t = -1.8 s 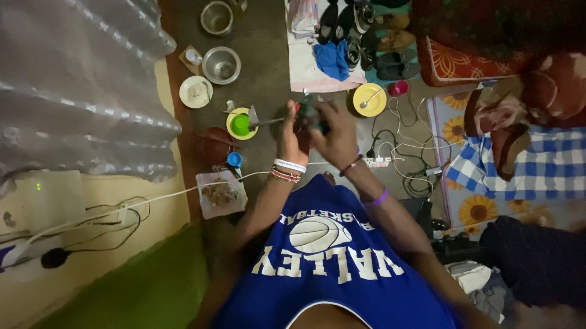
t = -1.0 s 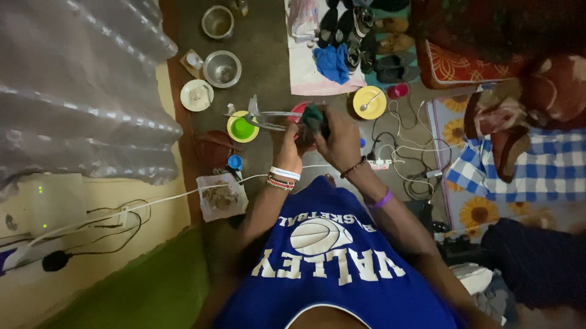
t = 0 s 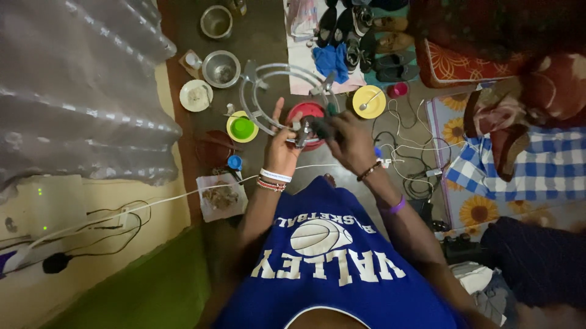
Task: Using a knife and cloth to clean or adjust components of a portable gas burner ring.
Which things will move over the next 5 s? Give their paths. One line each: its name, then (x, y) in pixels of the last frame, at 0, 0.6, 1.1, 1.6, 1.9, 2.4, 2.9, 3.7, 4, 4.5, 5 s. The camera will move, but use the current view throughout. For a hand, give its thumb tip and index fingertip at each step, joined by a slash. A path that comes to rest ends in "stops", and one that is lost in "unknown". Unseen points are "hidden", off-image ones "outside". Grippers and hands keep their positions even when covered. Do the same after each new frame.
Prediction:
metal gas burner ring: (287, 103) (295, 87) (304, 88) (301, 98) (268, 114) (271, 145) (280, 142) (308, 117) (310, 128) (325, 116) (320, 108)
dark green cloth: (323, 126) (310, 130) (315, 137) (329, 141) (323, 143) (317, 132) (323, 124) (326, 115) (323, 116) (356, 96) (349, 90)
blue-handled knife: hidden hidden hidden hidden hidden (350, 144) (355, 142) (340, 123) (341, 122) (371, 114) (346, 119)
left hand: (293, 133)/(282, 100) (293, 140)/(288, 98) (295, 149)/(296, 103) (293, 147)/(294, 101) (281, 118)/(288, 105) (294, 119)/(302, 112) (294, 113)/(305, 111) (315, 109)/(305, 126) (306, 101)/(302, 125) (291, 101)/(310, 109) (300, 108)/(322, 114)
right hand: (327, 137)/(325, 122) (329, 140)/(318, 122) (325, 147)/(316, 134) (338, 142)/(329, 129) (322, 149)/(322, 132) (321, 145)/(326, 122) (331, 131)/(333, 108) (336, 119)/(323, 103) (333, 121)/(319, 104) (347, 94)/(350, 87) (369, 74)/(359, 77)

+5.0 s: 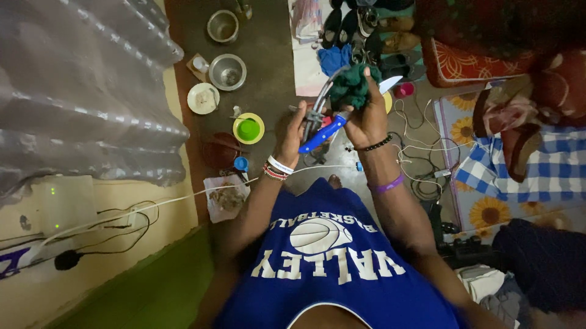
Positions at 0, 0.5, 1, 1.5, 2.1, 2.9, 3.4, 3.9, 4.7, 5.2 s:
metal gas burner ring: (320, 105) (321, 113) (329, 116) (354, 86) (326, 116) (329, 111) (327, 111) (326, 113) (325, 115) (329, 118)
dark green cloth: (349, 88) (344, 86) (327, 78) (388, 36) (335, 111) (315, 115) (314, 122) (326, 127) (323, 132) (330, 131)
blue-handled knife: (346, 116) (347, 106) (323, 124) (332, 119) (283, 81) (269, 87) (264, 89) (263, 91) (264, 91) (269, 93)
left hand: (300, 105)/(323, 112) (333, 143)/(329, 113) (326, 141)/(330, 140) (330, 142)/(328, 144) (300, 114)/(305, 123) (291, 112)/(304, 119) (288, 110)/(307, 100) (287, 115)/(306, 106) (288, 116)/(308, 105) (292, 118)/(310, 112)
right hand: (369, 72)/(359, 74) (353, 70)/(348, 77) (326, 67)/(322, 71) (416, 24)/(405, 9) (339, 106)/(350, 90) (316, 127)/(319, 110) (313, 127)/(311, 113) (320, 120)/(333, 107) (321, 127)/(320, 118) (322, 124)/(323, 112)

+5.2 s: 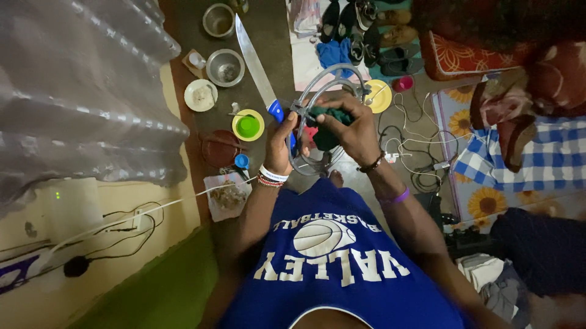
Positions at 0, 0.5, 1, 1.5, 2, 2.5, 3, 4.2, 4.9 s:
left hand: (290, 114)/(309, 108) (281, 109)/(301, 98) (284, 109)/(304, 102) (291, 112)/(308, 101) (297, 112)/(312, 101) (295, 116)/(307, 118) (291, 112)/(307, 100) (299, 113)/(316, 103) (299, 113)/(303, 124)
right hand: (321, 120)/(322, 107) (342, 109)/(342, 100) (348, 112)/(332, 111) (322, 125)/(328, 112) (329, 131)/(326, 113) (320, 122)/(325, 100) (329, 118)/(339, 111) (326, 127)/(325, 114) (324, 125)/(325, 112)

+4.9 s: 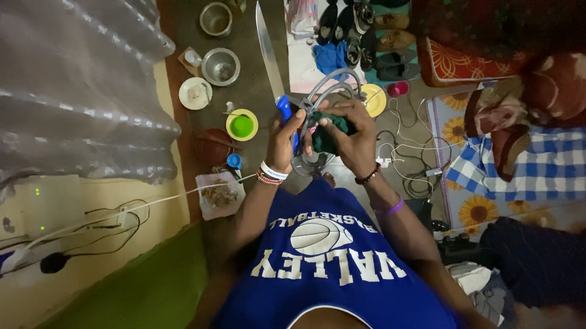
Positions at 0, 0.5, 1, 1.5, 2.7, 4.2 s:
left hand: (299, 113)/(303, 124) (303, 113)/(316, 111) (296, 109)/(315, 97) stops

